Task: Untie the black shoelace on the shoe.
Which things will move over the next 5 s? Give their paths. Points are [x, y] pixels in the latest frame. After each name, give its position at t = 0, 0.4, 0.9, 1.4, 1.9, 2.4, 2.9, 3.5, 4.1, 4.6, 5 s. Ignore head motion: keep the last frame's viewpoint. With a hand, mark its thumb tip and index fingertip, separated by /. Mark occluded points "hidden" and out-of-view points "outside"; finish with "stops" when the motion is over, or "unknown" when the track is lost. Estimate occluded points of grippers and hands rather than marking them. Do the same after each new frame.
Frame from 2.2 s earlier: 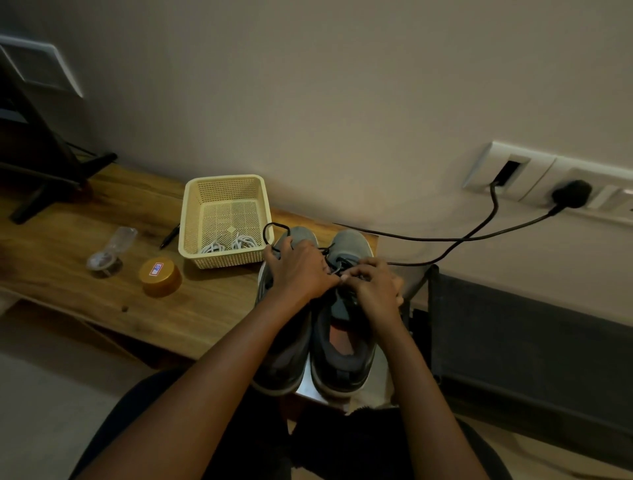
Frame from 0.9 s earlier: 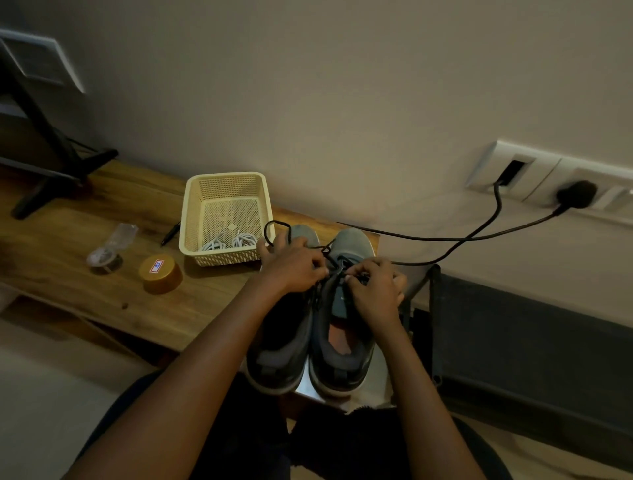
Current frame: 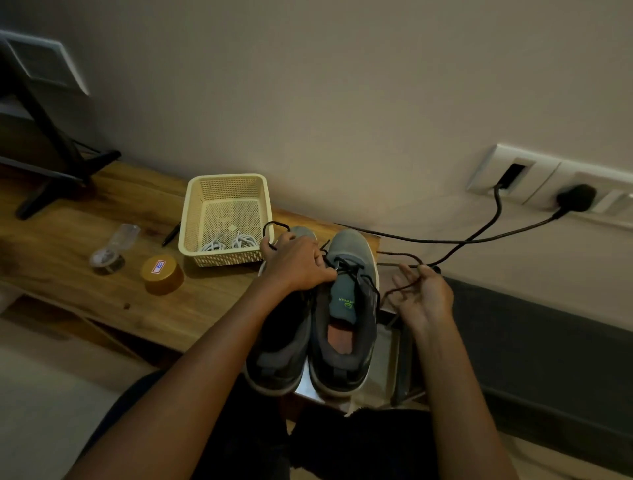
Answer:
black shoelace: [370, 282] [379, 277] [371, 276] [357, 267] [355, 270] [354, 265] [357, 267] [359, 262] [357, 263] stops
left hand: [332, 271]/[320, 276] [356, 271]/[358, 266] [356, 269]/[352, 266] [344, 248]/[343, 251] [348, 271]/[353, 265] [341, 247]/[342, 248] [351, 268]/[351, 264] [345, 249]/[353, 236] [339, 232]/[340, 235] [351, 264]/[351, 263] [331, 227]/[332, 226]
right hand: [410, 266]/[405, 258] [390, 234]/[388, 231] [363, 262]/[369, 270] [360, 278]/[379, 288] [353, 272]/[369, 274] [355, 291]/[360, 287] [358, 275]/[368, 277] [363, 278]/[368, 276] [364, 278]/[369, 277] [359, 276]/[371, 274] [362, 277]/[366, 280]

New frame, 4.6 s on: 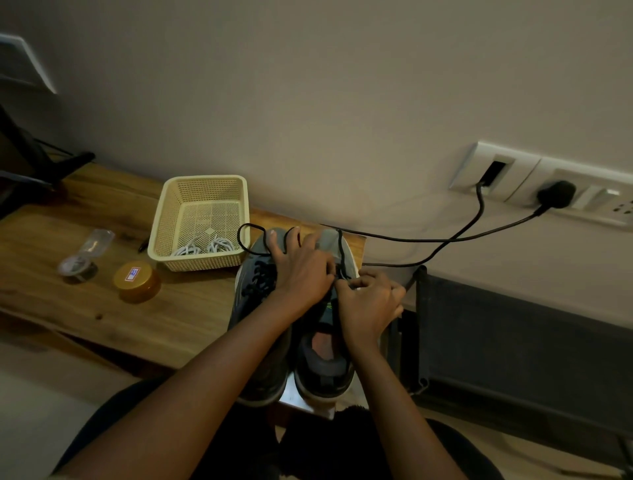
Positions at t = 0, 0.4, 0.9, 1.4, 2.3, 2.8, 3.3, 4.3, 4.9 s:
black shoelace: [340, 267] [336, 265] [340, 270] [335, 265] [330, 263] [341, 270] [302, 255] [317, 264] [324, 269]
left hand: [335, 266]/[335, 265] [312, 229]/[314, 228] [335, 265]/[339, 262] [317, 234]/[319, 239] [307, 231]/[307, 229] [339, 268]/[338, 263] [271, 200]/[269, 205] [315, 267]/[299, 266] [326, 267]/[306, 261]
right hand: [343, 278]/[354, 275] [346, 280]/[350, 282] [344, 279]/[349, 282] [346, 280]/[349, 281] [345, 280]/[349, 282] [344, 276]/[347, 282] [350, 279]/[352, 285] [330, 258]/[331, 260] [329, 266]/[329, 263]

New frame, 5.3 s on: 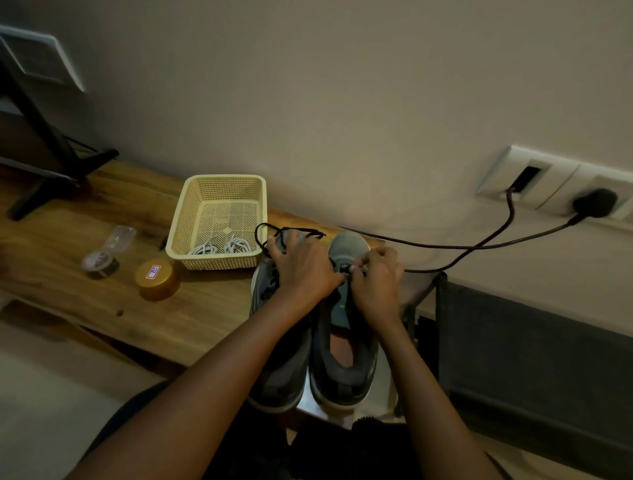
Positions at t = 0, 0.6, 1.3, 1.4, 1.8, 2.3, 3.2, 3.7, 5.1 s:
black shoelace: [344, 270] [346, 274] [347, 269] [343, 269] [348, 266] [343, 270] [344, 274] [363, 272] [365, 252]
left hand: [342, 268]/[324, 264] [339, 266]/[323, 265] [338, 267]/[325, 273] [340, 267]/[325, 272] [335, 265]/[321, 270] [337, 266]/[324, 273] [334, 264]/[322, 271] [335, 268]/[323, 272] [355, 266]/[349, 259]
right hand: [357, 261]/[357, 261] [343, 275]/[343, 269] [369, 253]/[379, 237] [342, 270]/[346, 262] [364, 257]/[365, 257] [340, 273]/[345, 261] [340, 275]/[345, 267] [390, 269]/[398, 276] [354, 222]/[349, 219]

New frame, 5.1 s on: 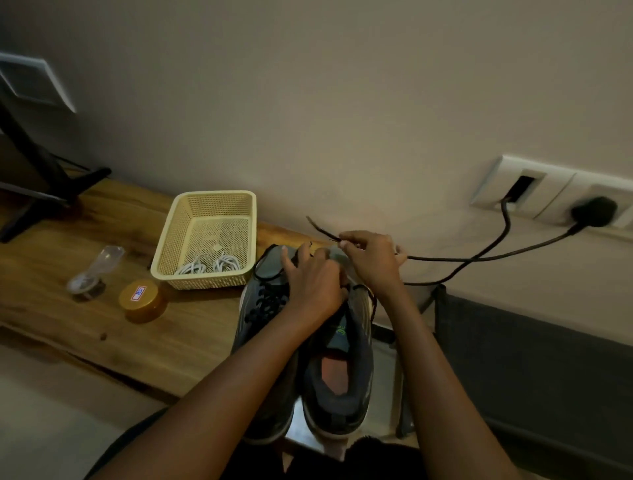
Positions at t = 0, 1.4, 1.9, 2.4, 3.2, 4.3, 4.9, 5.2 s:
black shoelace: [356, 267] [350, 286] [343, 277] [349, 284] [349, 284] [348, 284] [349, 277] [346, 281]
left hand: [346, 283]/[341, 275] [349, 285]/[348, 280] [319, 244]/[317, 243] [346, 280]/[344, 278] [349, 280]/[350, 277] [343, 278]/[340, 280] [343, 266]/[349, 265] [343, 275]/[339, 277]
right hand: [344, 237]/[339, 234] [356, 289]/[362, 293] [358, 289]/[368, 285] [359, 287]/[367, 288] [359, 287]/[362, 293] [359, 284]/[361, 293] [361, 287]/[361, 297] [360, 288]/[361, 298]

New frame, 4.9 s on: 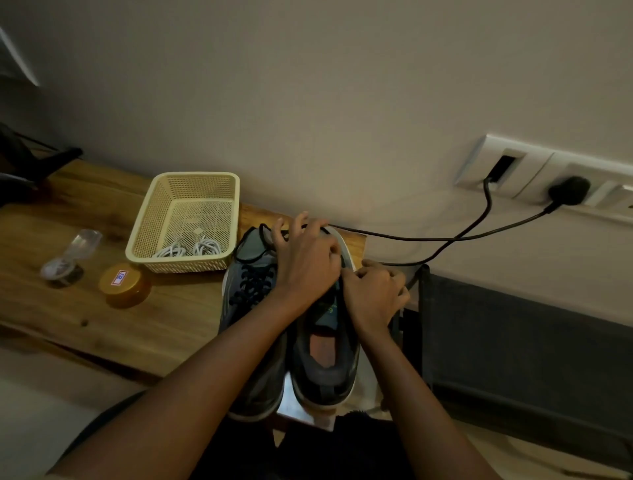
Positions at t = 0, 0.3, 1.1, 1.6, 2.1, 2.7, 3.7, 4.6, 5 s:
black shoelace: [336, 257] [333, 262] [336, 263] [331, 255] [338, 261] [329, 253] [327, 252] [292, 227] [297, 230]
left hand: [331, 246]/[336, 246] [330, 256]/[327, 258] [336, 267]/[334, 260] [307, 232]/[310, 227] [330, 262]/[333, 259] [307, 224]/[312, 226] [310, 226]/[311, 229] [230, 166]/[245, 164] [262, 159]/[266, 153]
right hand: [349, 267]/[348, 277] [348, 268]/[349, 278] [352, 265]/[356, 266] [356, 268]/[356, 274] [353, 263]/[352, 270] [354, 266]/[351, 273] [352, 268]/[350, 276] [326, 227]/[329, 236] [342, 229]/[343, 225]

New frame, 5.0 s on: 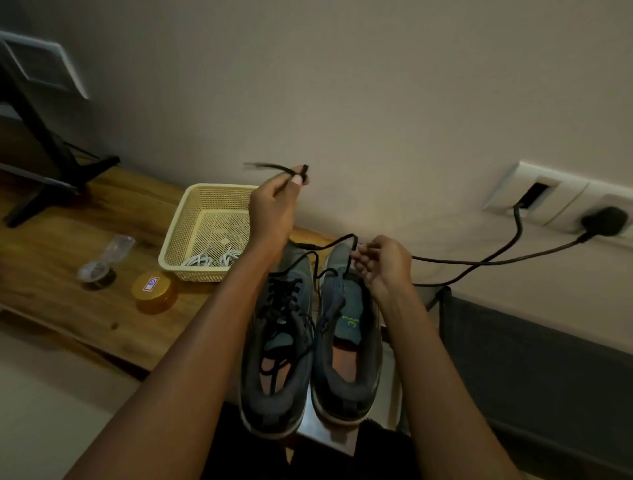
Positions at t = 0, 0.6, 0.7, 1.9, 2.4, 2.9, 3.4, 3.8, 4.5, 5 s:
black shoelace: [324, 246] [326, 266] [331, 260] [358, 266] [346, 274] [358, 267] [345, 272] [361, 268] [365, 266] [350, 276]
left hand: [297, 177]/[300, 171] [327, 248]/[332, 246] [330, 266]/[338, 261] [345, 278]/[346, 266] [348, 267]/[328, 274] [343, 270]/[329, 267] [343, 271]/[329, 269] [347, 274]/[336, 274] [340, 271]/[326, 268] [340, 271]/[325, 268]
right hand: [368, 247]/[370, 243] [329, 266]/[330, 265] [339, 260]/[337, 259] [391, 248]/[389, 249] [350, 272]/[344, 269] [389, 259]/[388, 253] [350, 265]/[346, 265] [391, 257]/[388, 252] [405, 252]/[398, 255] [356, 272]/[350, 266]

